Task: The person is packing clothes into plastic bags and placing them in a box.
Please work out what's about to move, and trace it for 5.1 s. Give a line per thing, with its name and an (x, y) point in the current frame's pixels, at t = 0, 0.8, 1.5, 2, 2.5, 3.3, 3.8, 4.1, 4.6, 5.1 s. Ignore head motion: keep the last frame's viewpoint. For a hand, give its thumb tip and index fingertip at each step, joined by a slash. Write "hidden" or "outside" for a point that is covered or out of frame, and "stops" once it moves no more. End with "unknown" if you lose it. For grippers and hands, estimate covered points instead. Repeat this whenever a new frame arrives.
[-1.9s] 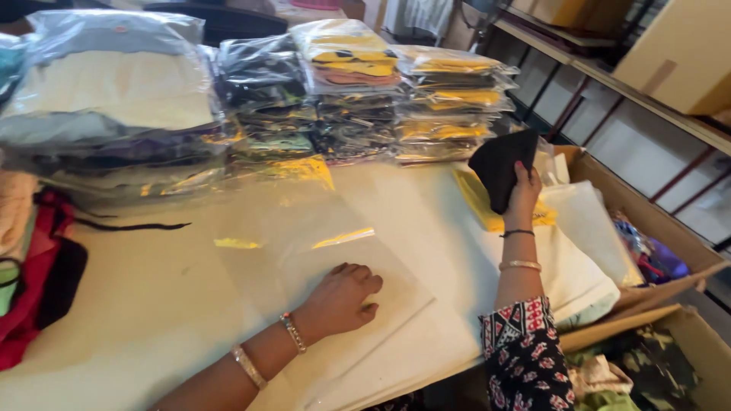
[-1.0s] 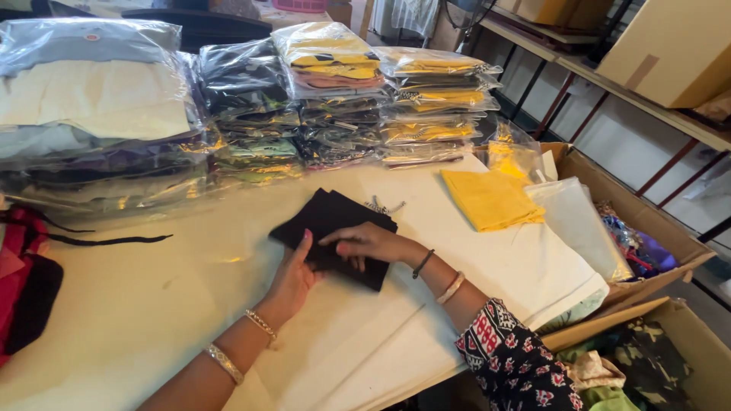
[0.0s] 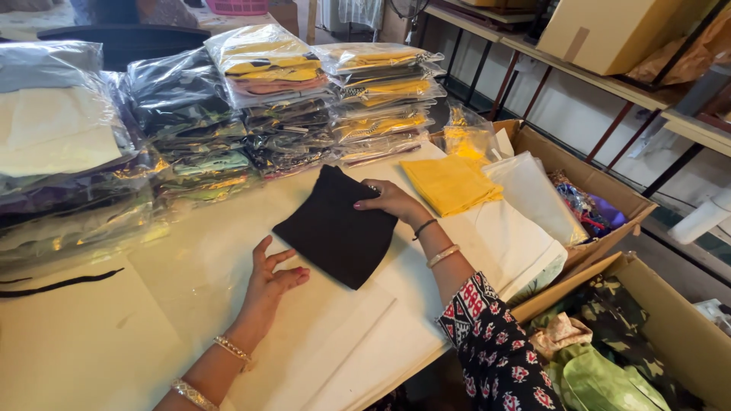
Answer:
folded black garment: (338, 226) (311, 231) (365, 200) (329, 337) (308, 352) (321, 348) (334, 333) (341, 332) (311, 290) (290, 258)
clear plastic bag: (286, 297) (272, 313) (286, 306) (273, 284) (266, 293) (268, 286) (281, 275) (290, 272) (301, 282) (300, 284)
left hand: (297, 274)/(271, 238) (332, 311)/(319, 278) (326, 295)/(316, 297) (312, 286)/(315, 276) (313, 269)/(310, 270) (339, 294)/(335, 281) (336, 303)/(344, 274) (338, 306)/(344, 279) (346, 315)/(351, 296) (349, 314)/(355, 298)
right hand: (356, 208)/(354, 193) (324, 249)/(320, 218) (381, 206)/(385, 196) (367, 344)/(355, 323) (355, 362)/(339, 340) (351, 292)/(344, 270) (377, 296)/(360, 266) (396, 306)/(375, 275) (344, 317)/(333, 284) (296, 277)/(284, 244)

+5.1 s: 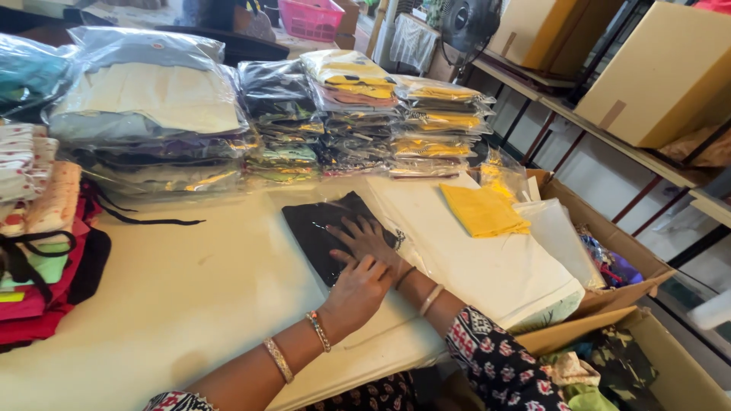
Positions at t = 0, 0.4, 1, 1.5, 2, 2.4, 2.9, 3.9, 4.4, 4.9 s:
folded black garment: (337, 234) (327, 215) (330, 215) (334, 215) (339, 222) stops
clear plastic bag: (348, 251) (345, 239) (346, 242) (349, 243) (348, 243) (355, 255) (368, 268) stops
left hand: (381, 289)/(388, 277) (382, 286)/(392, 267) (382, 290)/(394, 270) (379, 296)/(393, 278) (379, 297)/(393, 280) (382, 307)/(389, 300) (381, 283)/(382, 253) (374, 307)/(380, 270) (319, 308)/(333, 282) (307, 293)/(325, 281)
right hand: (333, 256)/(329, 226) (323, 230)/(320, 206) (344, 231)/(361, 200) (354, 243)/(362, 209) (356, 245)/(364, 211) (391, 282)/(393, 245) (422, 343)/(417, 324) (387, 256)/(385, 221) (419, 259)/(411, 251) (431, 265)/(409, 254)

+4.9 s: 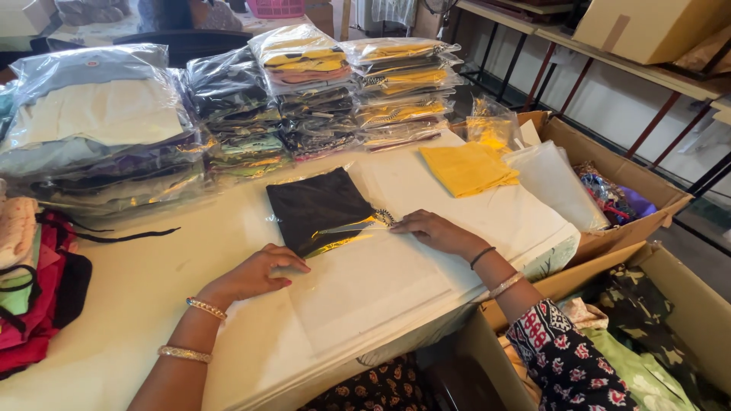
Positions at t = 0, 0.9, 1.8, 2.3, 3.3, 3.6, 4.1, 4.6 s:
folded black garment: (320, 211) (324, 213) (326, 200) (318, 194) (331, 202) (310, 169) (311, 211) (309, 209)
clear plastic bag: (346, 253) (346, 248) (333, 239) (322, 217) (336, 204) (317, 170) (323, 210) (315, 212)
left hand: (290, 287)/(306, 272) (298, 259)/(273, 231) (264, 222)/(269, 205) (249, 213)/(256, 200) (284, 232)/(281, 223) (266, 214)/(260, 204) (274, 264)/(274, 261) (287, 264)/(267, 264)
right hand: (416, 238)/(391, 230) (388, 223)/(390, 203) (394, 206)/(384, 189) (379, 176)/(381, 173) (398, 210)/(401, 204) (376, 174)/(380, 170) (396, 220)/(384, 218) (313, 198)/(319, 172)

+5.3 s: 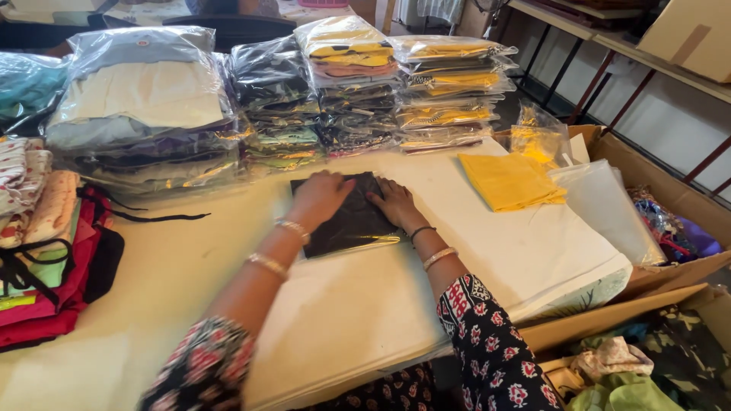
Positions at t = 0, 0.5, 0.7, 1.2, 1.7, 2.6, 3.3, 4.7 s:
left hand: (352, 186)/(338, 190) (359, 191)/(342, 178) (345, 189)/(328, 180) (345, 192)/(328, 180) (343, 193)/(331, 180) (327, 185)/(313, 178) (323, 183)/(307, 176) (361, 243)/(356, 200)
right hand: (369, 196)/(379, 176) (370, 198)/(383, 180) (371, 198)/(383, 181) (386, 188)/(383, 170) (365, 190)/(359, 181) (388, 180)/(391, 171) (416, 175)/(424, 164) (347, 234)/(351, 199)

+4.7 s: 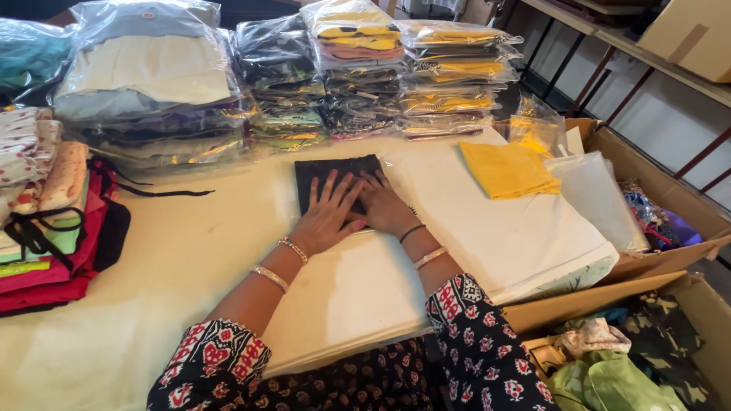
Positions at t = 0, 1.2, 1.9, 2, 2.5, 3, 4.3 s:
folded black garment: (343, 194) (356, 199) (359, 197) (360, 197) (368, 192) (386, 189) (399, 197)
clear plastic bag: (348, 196) (363, 200) (365, 198) (365, 198) (373, 194) (391, 191) (405, 198)
left hand: (363, 227)/(360, 183) (333, 196)/(300, 164) (321, 196)/(289, 175) (317, 192)/(285, 176) (332, 213)/(310, 181) (353, 218)/(334, 186) (354, 206)/(346, 172)
right hand: (348, 217)/(353, 183) (406, 211)/(414, 181) (415, 213)/(419, 179) (418, 209)/(425, 178) (443, 184)/(439, 183) (409, 201)/(420, 183) (434, 207)/(436, 196)

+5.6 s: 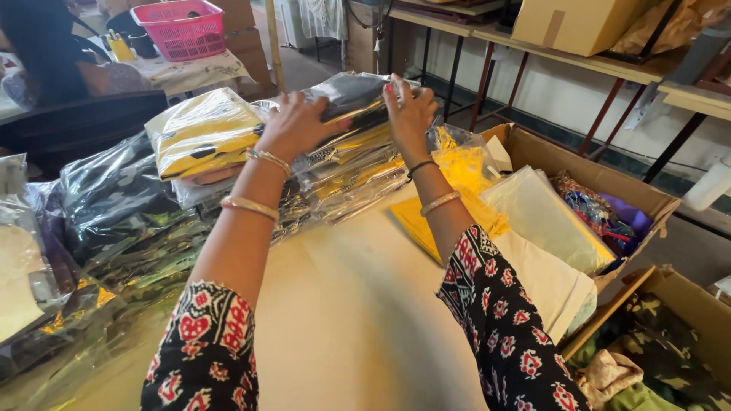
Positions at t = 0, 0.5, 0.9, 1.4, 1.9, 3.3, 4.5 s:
light green patterned garment: (651, 400) (651, 400) (651, 400) (651, 400) (651, 400) (651, 400) outside
pale pink floral cloth: (609, 377) (609, 377) (609, 377) (609, 377) (609, 377) (609, 377) (624, 377)
left hand: (338, 119)/(314, 107) (330, 129)/(332, 94) (336, 135)/(340, 95) (349, 364)/(357, 333) (343, 396)/(354, 351) (346, 382)/(360, 348) (341, 379)/(357, 347)
right hand: (384, 91)/(393, 77) (391, 104)/(397, 79) (414, 129)/(419, 95) (497, 290)/(494, 276) outside/(537, 410) outside outside

